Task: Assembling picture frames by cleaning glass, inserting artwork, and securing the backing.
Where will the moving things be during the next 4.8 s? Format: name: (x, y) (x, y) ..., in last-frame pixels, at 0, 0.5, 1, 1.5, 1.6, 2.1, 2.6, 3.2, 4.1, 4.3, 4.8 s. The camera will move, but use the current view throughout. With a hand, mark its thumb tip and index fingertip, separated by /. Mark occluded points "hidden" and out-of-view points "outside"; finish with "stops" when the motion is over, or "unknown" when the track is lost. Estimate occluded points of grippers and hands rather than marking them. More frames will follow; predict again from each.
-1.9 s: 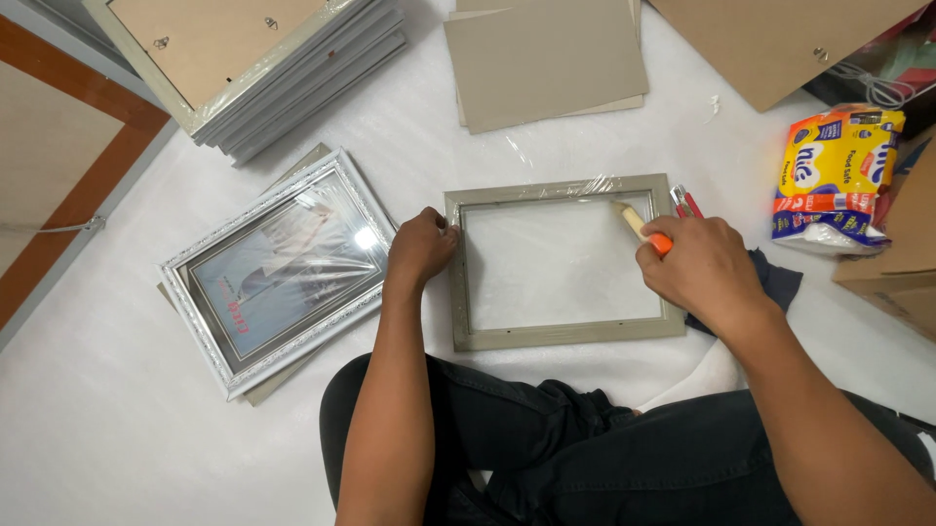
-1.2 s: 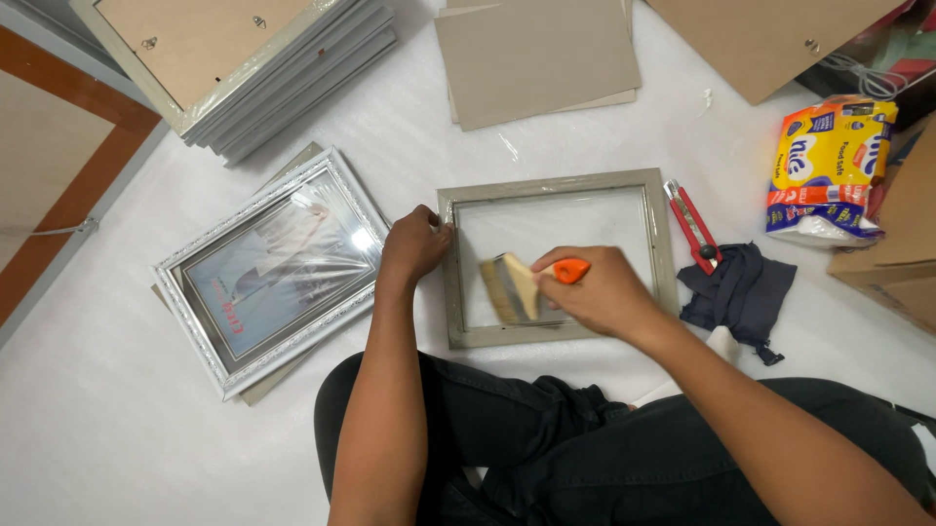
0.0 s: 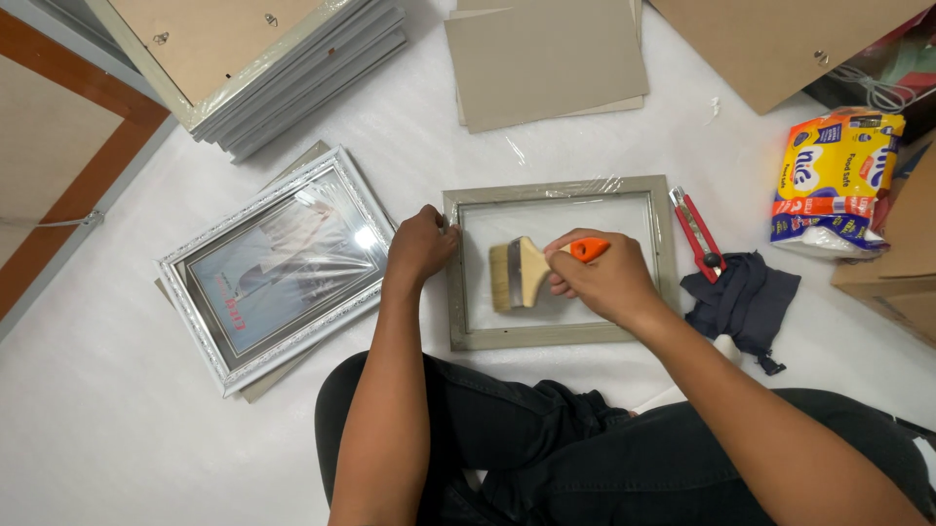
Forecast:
wide paintbrush with orange-tipped handle: (535, 269) (610, 229) (558, 282) (517, 272) (528, 281) (543, 277) (564, 258) (547, 261) (655, 229) (523, 280) (653, 267)
right hand: (560, 262)/(548, 250) (631, 214)/(634, 209) (580, 275)/(573, 267) (552, 277)/(540, 261) (561, 279)/(550, 265) (579, 274)/(564, 262) (588, 258)/(577, 246) (575, 249)/(565, 242) (665, 204)/(669, 209) (552, 276)/(543, 266) (666, 237)/(675, 246)

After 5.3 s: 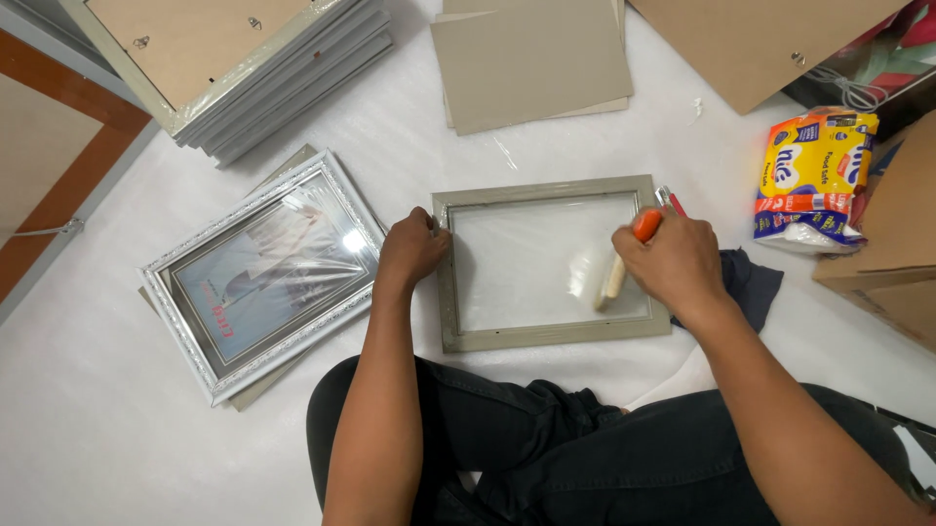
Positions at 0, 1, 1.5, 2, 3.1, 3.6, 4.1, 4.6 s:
wide paintbrush with orange-tipped handle: (617, 270) (720, 174) (721, 166) (731, 180) stops
black smartphone: hidden hidden hidden hidden hidden hidden (740, 417) (784, 451)
left hand: (441, 235)/(431, 233) (442, 230)/(426, 227) (444, 233)/(424, 216) (448, 233)/(422, 216) (452, 238)/(427, 224) (453, 241)/(428, 226) (459, 245)/(434, 227) (439, 249)/(437, 215)
right hand: (633, 237)/(639, 246) (739, 240)/(721, 213) (743, 237)/(730, 210) (872, 321)/(857, 298) (735, 422)/(739, 441) (729, 452)/(728, 454) (740, 427)/(766, 420) (701, 284)/(707, 243)

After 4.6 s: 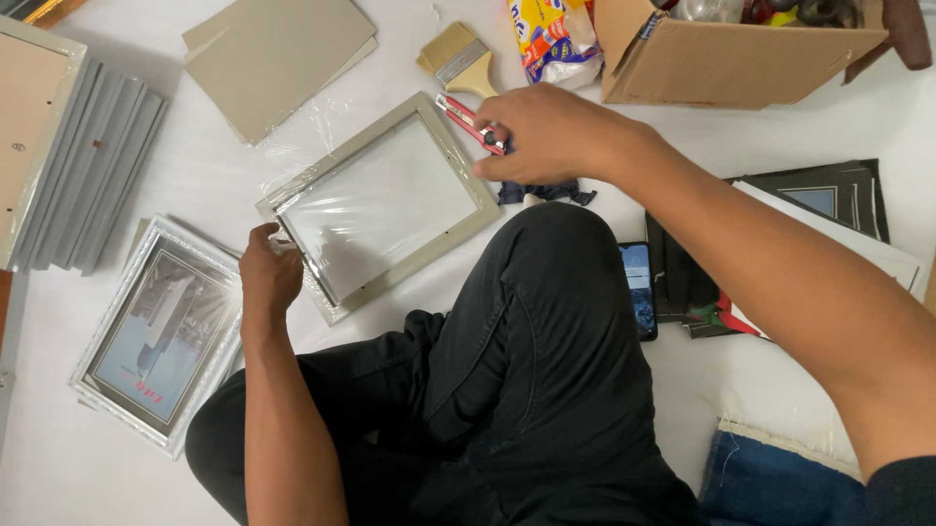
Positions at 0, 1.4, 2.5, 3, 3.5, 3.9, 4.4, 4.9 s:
wide paintbrush with orange-tipped handle: (468, 70) (468, 70) (503, 68) (508, 65) (453, 34) (363, 183) (310, 225) (382, 203)
crumpled white tissue: (279, 238) (286, 235) hidden (292, 201) (261, 201) (241, 222) hidden hidden
left hand: (283, 260)/(273, 229) (285, 245)/(301, 231) (322, 243)/(309, 268) (362, 207)/(312, 185) (331, 192)/(272, 174) (268, 248)/(268, 206) (273, 254)/(251, 210) (272, 245)/(248, 217)
right hand: (484, 174)/(483, 130) (426, 191)/(417, 173) (544, 112)/(567, 95) (550, 107)/(579, 97) (470, 34)/(471, 16) (381, 149)/(384, 152) (333, 198)/(337, 202) (399, 177)/(393, 177)

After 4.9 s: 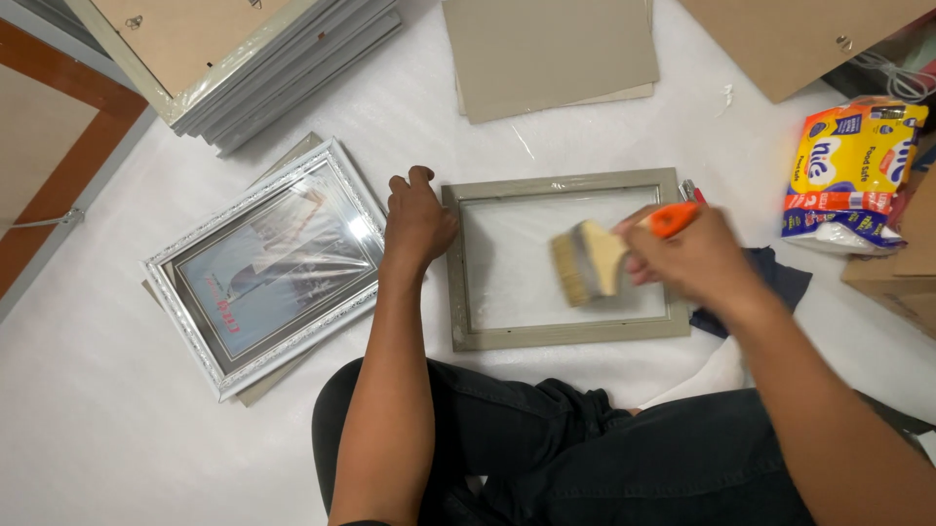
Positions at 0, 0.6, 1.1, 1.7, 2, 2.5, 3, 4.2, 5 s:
wide paintbrush with orange-tipped handle: (608, 253) (638, 273) (685, 219) (565, 277) (515, 276) (511, 239) (619, 249) (507, 268) (630, 275)
left hand: (437, 218)/(425, 179) (421, 210)/(411, 165) (435, 184)/(426, 204) (433, 172)/(435, 201) (433, 173)/(436, 199) (437, 175)/(438, 198) (442, 165)/(446, 209) (447, 165)/(441, 195) (442, 203)/(445, 195)
right hand: (633, 236)/(617, 229) (660, 242)/(679, 259) (695, 195)/(721, 211) (574, 263)/(577, 270) (539, 255)/(531, 261) (537, 234)/(530, 230) (647, 218)/(644, 225) (539, 272)/(529, 268) (619, 235)/(633, 251)

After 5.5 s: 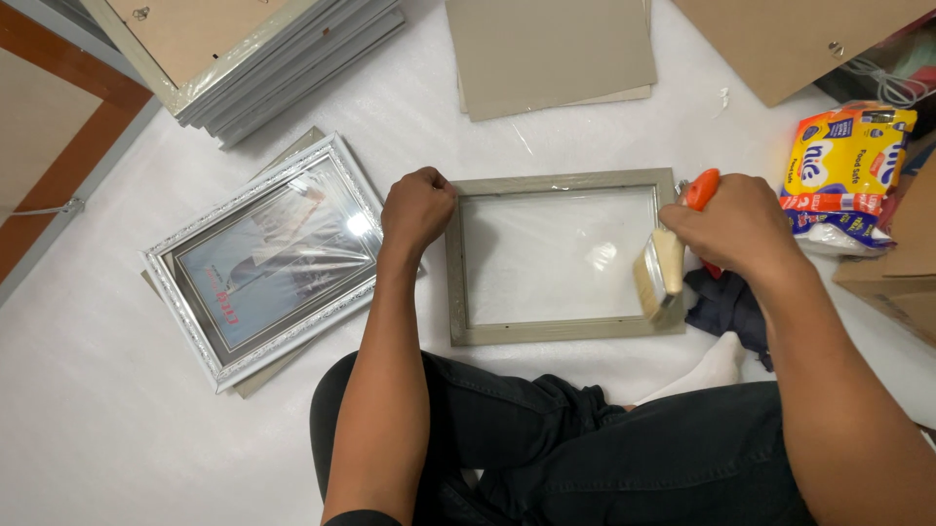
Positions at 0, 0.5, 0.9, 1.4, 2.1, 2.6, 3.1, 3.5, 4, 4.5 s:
wide paintbrush with orange-tipped handle: (668, 256) (671, 262) (653, 247) (529, 278) (619, 259) (779, 231) (748, 246) (798, 231) (776, 244) (776, 244)
crumpled white tissue: hidden hidden hidden hidden hidden (433, 174) (426, 164) (437, 144) (464, 160) (464, 160)
left hand: (441, 199)/(451, 206) (444, 194)/(451, 203) (438, 200)/(445, 194) (437, 206)/(438, 186) (434, 207)/(431, 181) (429, 188)/(419, 166) (439, 167)/(420, 152) (452, 153)/(416, 125) (517, 182)/(479, 133) (908, 407)/(932, 384)
right hand: (671, 219)/(696, 234) (684, 212)/(714, 228) (655, 217)/(669, 228) (548, 250)/(543, 256) (643, 224)/(640, 234) (767, 169)/(766, 163) (731, 177)/(757, 150) (727, 177)/(756, 136) (812, 251)/(801, 229) outside

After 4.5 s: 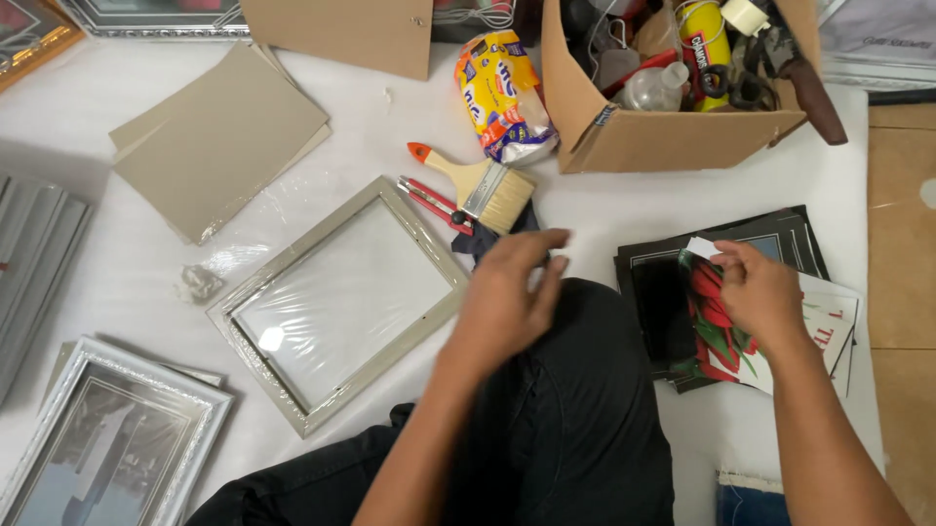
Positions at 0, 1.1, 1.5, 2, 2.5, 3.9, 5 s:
city skyscraper print with black border: (753, 248) (716, 261) (721, 258) (770, 252) hidden (302, 310) (187, 294)
clipped bunch of red tulip THANIA prints: (760, 324) (745, 343) (755, 343) (768, 348) (771, 350) hidden hidden
left hand: (559, 265)/(562, 238) (682, 329)/(676, 292) (681, 327)/(671, 293) (678, 333)/(667, 315) (699, 258)/(652, 209) (240, 328)/(240, 325) (158, 327)/(152, 310)
right hand: (735, 268)/(719, 249) (734, 256)/(734, 259) (753, 259)/(746, 260) (843, 221)/(832, 220) unknown

